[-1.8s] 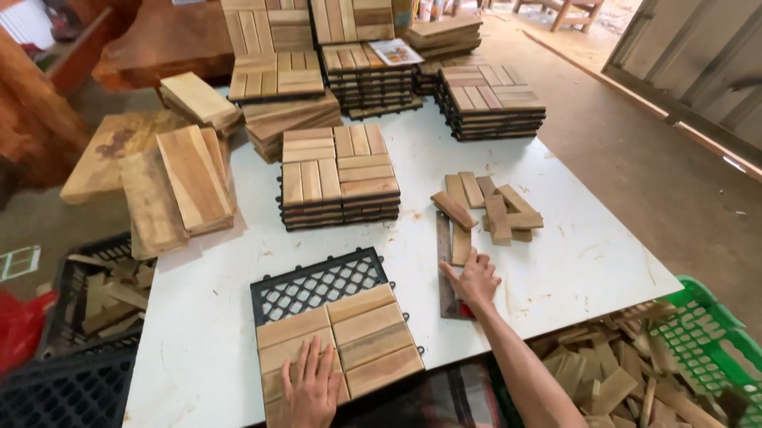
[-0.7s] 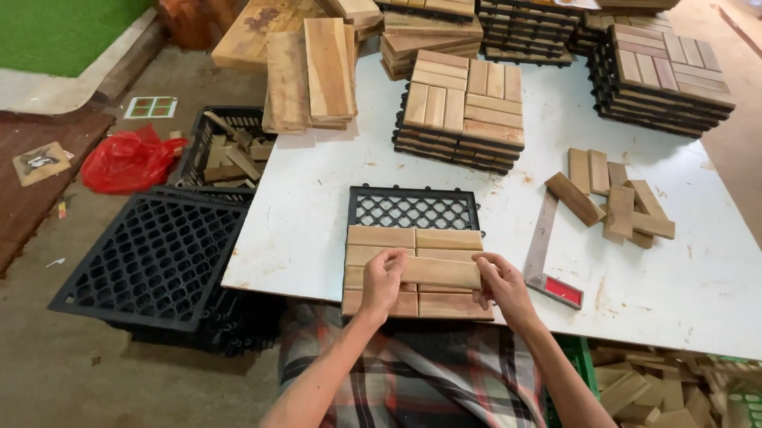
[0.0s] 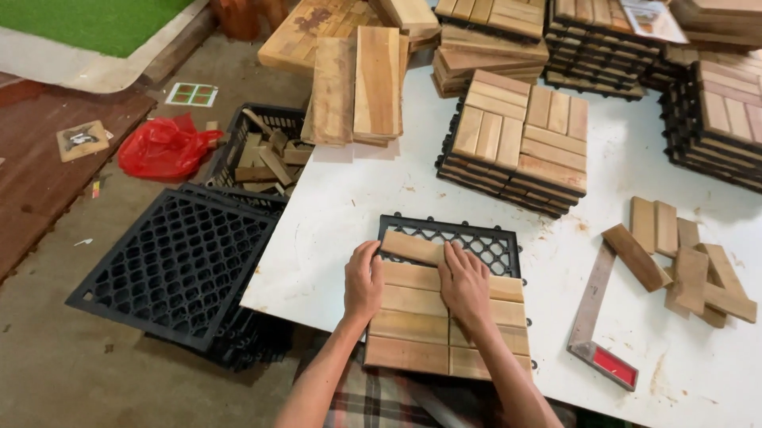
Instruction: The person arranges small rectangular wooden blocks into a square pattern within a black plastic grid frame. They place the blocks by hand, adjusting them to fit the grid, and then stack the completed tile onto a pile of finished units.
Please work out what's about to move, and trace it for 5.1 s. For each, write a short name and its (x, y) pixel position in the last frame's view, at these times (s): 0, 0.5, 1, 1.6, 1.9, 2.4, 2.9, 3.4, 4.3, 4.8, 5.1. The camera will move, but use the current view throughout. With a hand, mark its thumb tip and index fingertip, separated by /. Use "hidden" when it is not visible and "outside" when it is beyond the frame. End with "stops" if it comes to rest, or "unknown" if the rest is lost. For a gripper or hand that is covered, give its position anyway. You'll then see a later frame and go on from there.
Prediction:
dark brown wooden slat: (636, 257) (636, 257) (636, 257) (636, 257) (636, 257) (632, 272) (494, 303) (472, 295) (483, 259) (478, 261) (483, 268)
left hand: (375, 257)/(381, 245) (377, 267)/(385, 245) (393, 265)/(384, 246) (433, 297)/(424, 260) (434, 298)/(424, 263) (436, 296)/(427, 265) (443, 304)/(432, 265) (442, 307)/(430, 285) (438, 305)/(433, 277) stops
right hand: (441, 263)/(447, 244) (433, 274)/(437, 256) (449, 288)/(452, 264) (499, 283)/(510, 260) (631, 285)/(656, 266) (630, 294)/(616, 300) (528, 330)/(509, 329) (505, 328)/(499, 308) (515, 276)/(506, 250) (449, 263)/(457, 246) (471, 271)/(478, 253)

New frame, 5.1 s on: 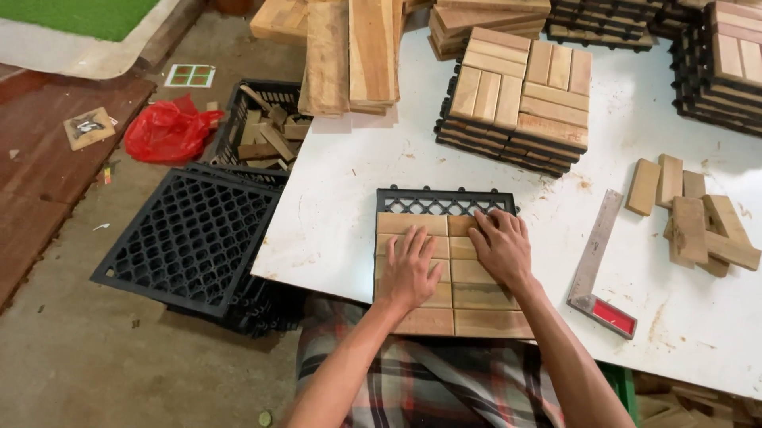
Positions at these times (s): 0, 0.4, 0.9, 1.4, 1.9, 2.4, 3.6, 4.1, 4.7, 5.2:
right hand: (470, 230)/(476, 213) (490, 238)/(496, 215) (489, 245)/(498, 221) stops

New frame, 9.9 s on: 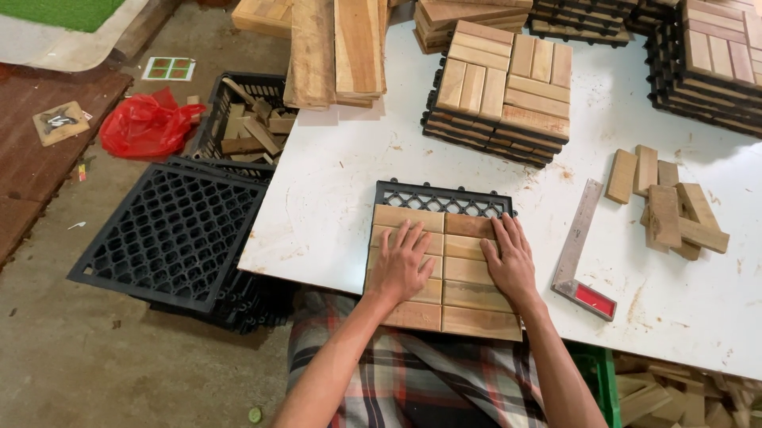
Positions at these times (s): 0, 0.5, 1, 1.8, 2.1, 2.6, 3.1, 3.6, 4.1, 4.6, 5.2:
medium brown wooden slat: (663, 216) (663, 216) (663, 216) (663, 216) (663, 216) (663, 216) (663, 216) (663, 216) (670, 207) (619, 213) (614, 230)
left hand: (434, 261)/(430, 237) (433, 262)/(431, 238) (433, 262)/(431, 237) (434, 263)/(431, 238) (433, 262)/(430, 237) (424, 255)/(410, 223) (412, 256)/(393, 221) (411, 255)/(393, 221) (401, 246)/(391, 215) (401, 243)/(392, 212) (407, 241)/(397, 210)
right hand: (482, 243)/(492, 218) (483, 245)/(492, 220) (484, 245)/(493, 220) (485, 248)/(496, 223) (484, 247)/(495, 223) (488, 244)/(500, 221) (498, 249)/(510, 225) (519, 237)/(535, 213) (633, 221)/(684, 209) (635, 181)/(647, 180) (629, 188)/(631, 190)

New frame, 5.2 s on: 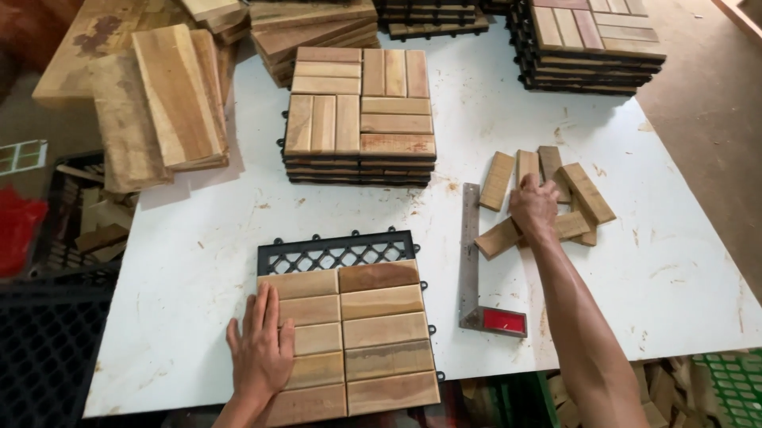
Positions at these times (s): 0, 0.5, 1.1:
pale wooden slat: (527, 176) (398, 213) (293, 263)
right hand: (519, 187)/(523, 187) (406, 241)/(410, 225) (310, 265)/(304, 259)

